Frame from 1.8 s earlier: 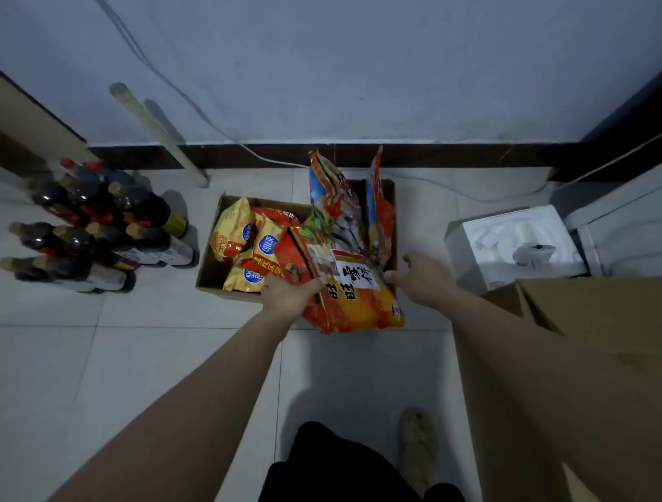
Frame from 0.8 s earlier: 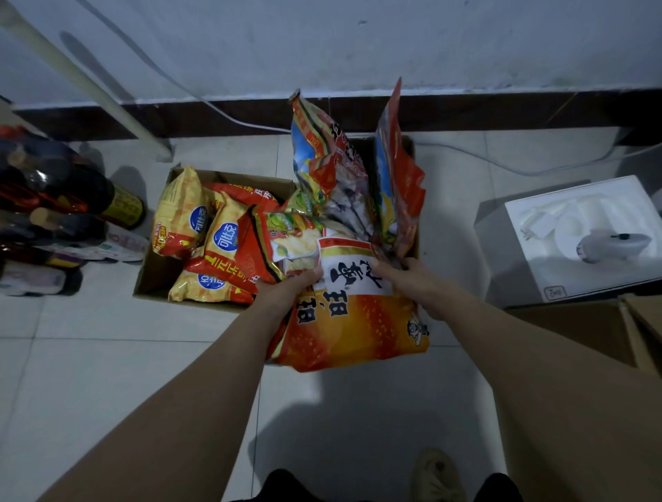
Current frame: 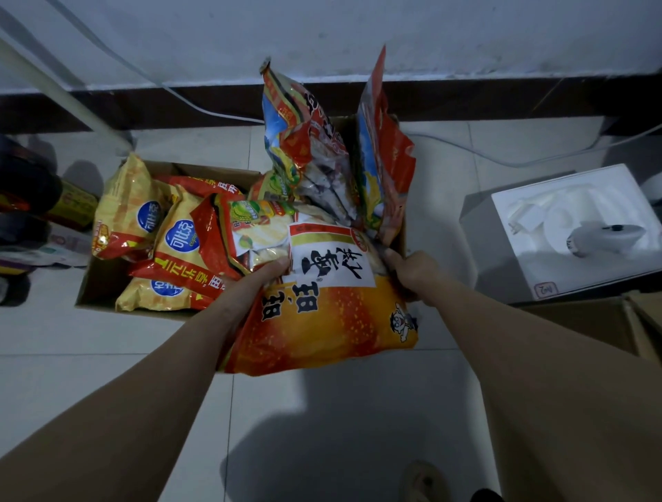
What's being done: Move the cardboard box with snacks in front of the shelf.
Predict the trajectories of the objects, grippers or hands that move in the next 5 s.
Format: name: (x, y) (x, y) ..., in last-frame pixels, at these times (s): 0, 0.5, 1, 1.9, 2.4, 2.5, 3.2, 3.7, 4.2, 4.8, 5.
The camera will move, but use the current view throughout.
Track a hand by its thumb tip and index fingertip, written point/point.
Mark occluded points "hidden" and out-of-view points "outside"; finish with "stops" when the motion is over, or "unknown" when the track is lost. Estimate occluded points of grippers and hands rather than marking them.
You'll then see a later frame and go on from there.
large orange rice cracker bag: (385, 160) (377, 160) (459, 66) hidden hidden hidden hidden hidden hidden hidden hidden
right hand: (387, 247)/(398, 274) (401, 256)/(406, 280) (456, 295)/(468, 330) unknown

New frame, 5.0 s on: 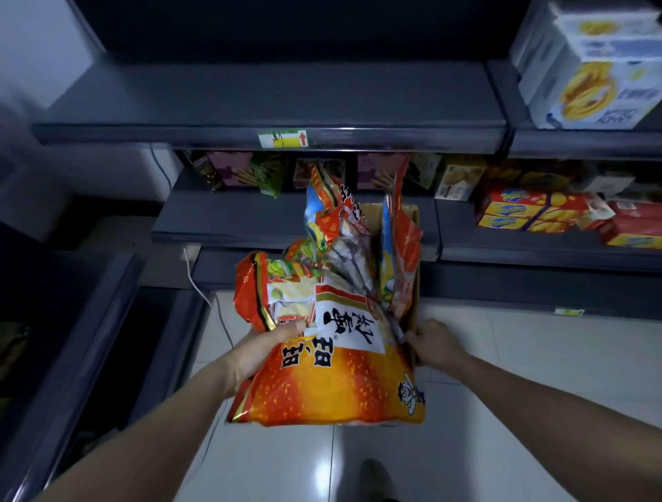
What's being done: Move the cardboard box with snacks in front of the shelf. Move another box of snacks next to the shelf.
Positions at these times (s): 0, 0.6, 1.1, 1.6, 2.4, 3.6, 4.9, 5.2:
large cardboard box of rice cracker bags: (360, 308) (356, 306) (345, 310) stops
large orange rice cracker bag: (326, 344) (325, 343) (336, 370) stops
left hand: (310, 327)/(300, 320) (305, 312)/(288, 333) (374, 253)/(319, 200) unknown
right hand: (413, 336)/(418, 353) (398, 314)/(421, 339) (416, 254)/(440, 257) unknown

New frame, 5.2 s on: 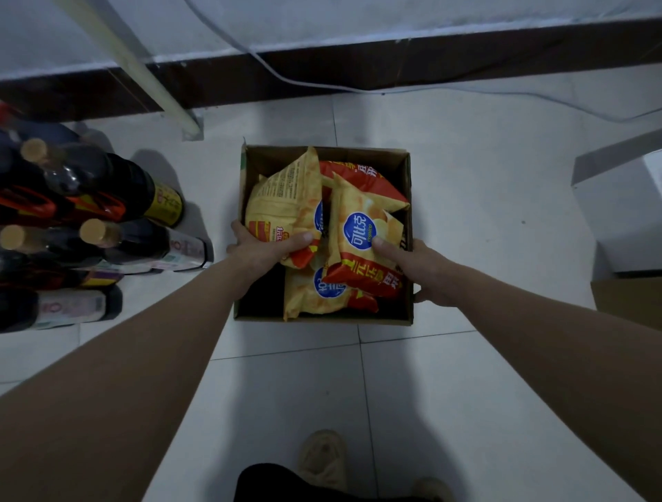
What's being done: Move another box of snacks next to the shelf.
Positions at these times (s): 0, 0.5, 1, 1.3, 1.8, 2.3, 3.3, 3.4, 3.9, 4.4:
small cardboard box of yellow chip bags: (325, 235) (335, 249) (341, 268) (332, 224) hidden hidden hidden hidden hidden hidden
left hand: (316, 233)/(238, 219) (324, 249)/(262, 245) (327, 251)/(267, 252) (281, 177)/(235, 204) unknown
right hand: (362, 237)/(380, 244) (401, 242)/(401, 257) (429, 269)/(437, 284) (477, 224)/(482, 248) unknown

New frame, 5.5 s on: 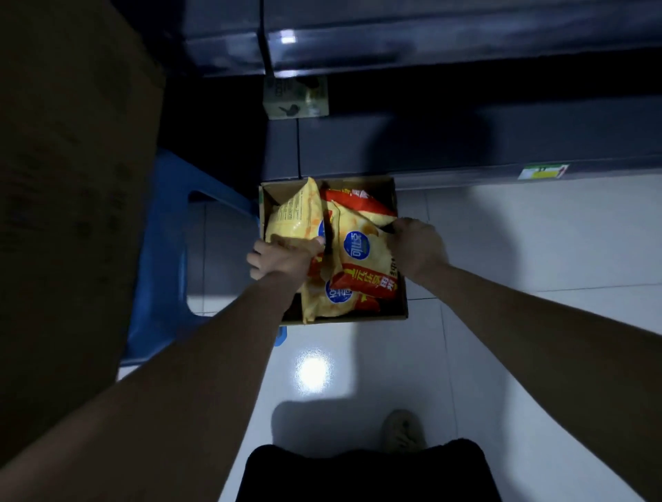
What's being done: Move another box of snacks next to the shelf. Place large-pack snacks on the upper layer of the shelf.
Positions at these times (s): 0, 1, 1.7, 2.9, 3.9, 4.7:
small cardboard box of yellow chip bags: (333, 250) (284, 266) stops

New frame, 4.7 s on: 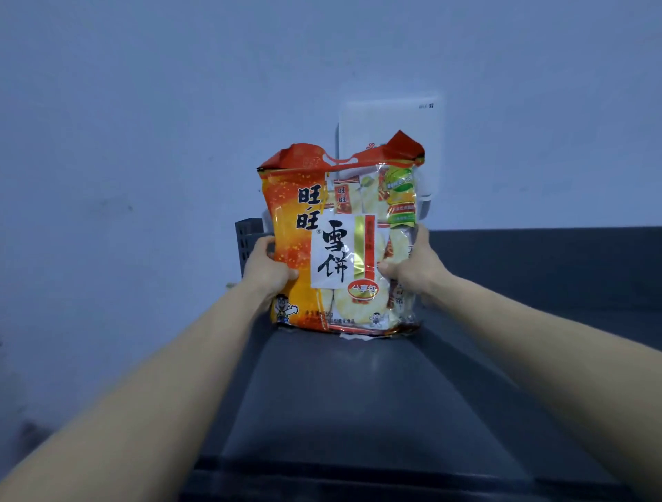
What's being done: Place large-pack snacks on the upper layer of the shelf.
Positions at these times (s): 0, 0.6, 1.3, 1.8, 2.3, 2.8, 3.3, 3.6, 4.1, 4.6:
left hand: (297, 274)/(281, 242) (315, 280)/(276, 253) outside unknown
right hand: (380, 269)/(402, 230) (389, 280)/(429, 236) outside unknown

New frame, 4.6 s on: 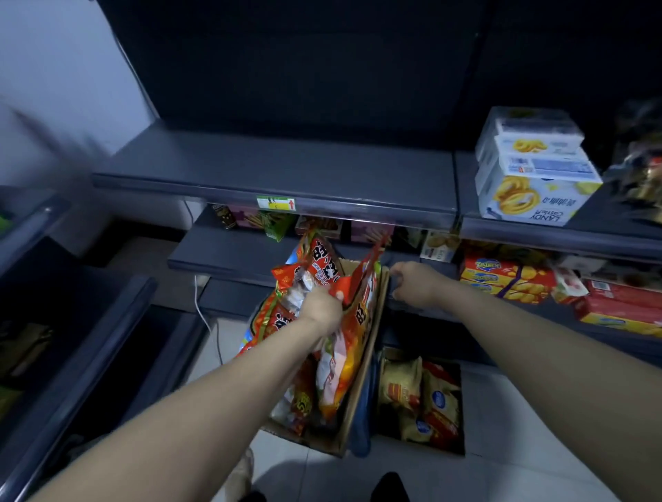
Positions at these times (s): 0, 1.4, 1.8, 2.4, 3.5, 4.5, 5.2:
large orange rice cracker bag: (349, 331) outside outside outside outside stops
red and clear rice cracker bag: (271, 326) (271, 326) (271, 326) (271, 326) (271, 326) (279, 357) (224, 240)
left hand: (336, 293)/(335, 294) outside outside outside outside (250, 351)/(246, 353) (115, 176)/(91, 161)
right hand: (398, 291)/(390, 287) outside outside outside outside (303, 322)/(311, 302) (258, 212)/(254, 210)

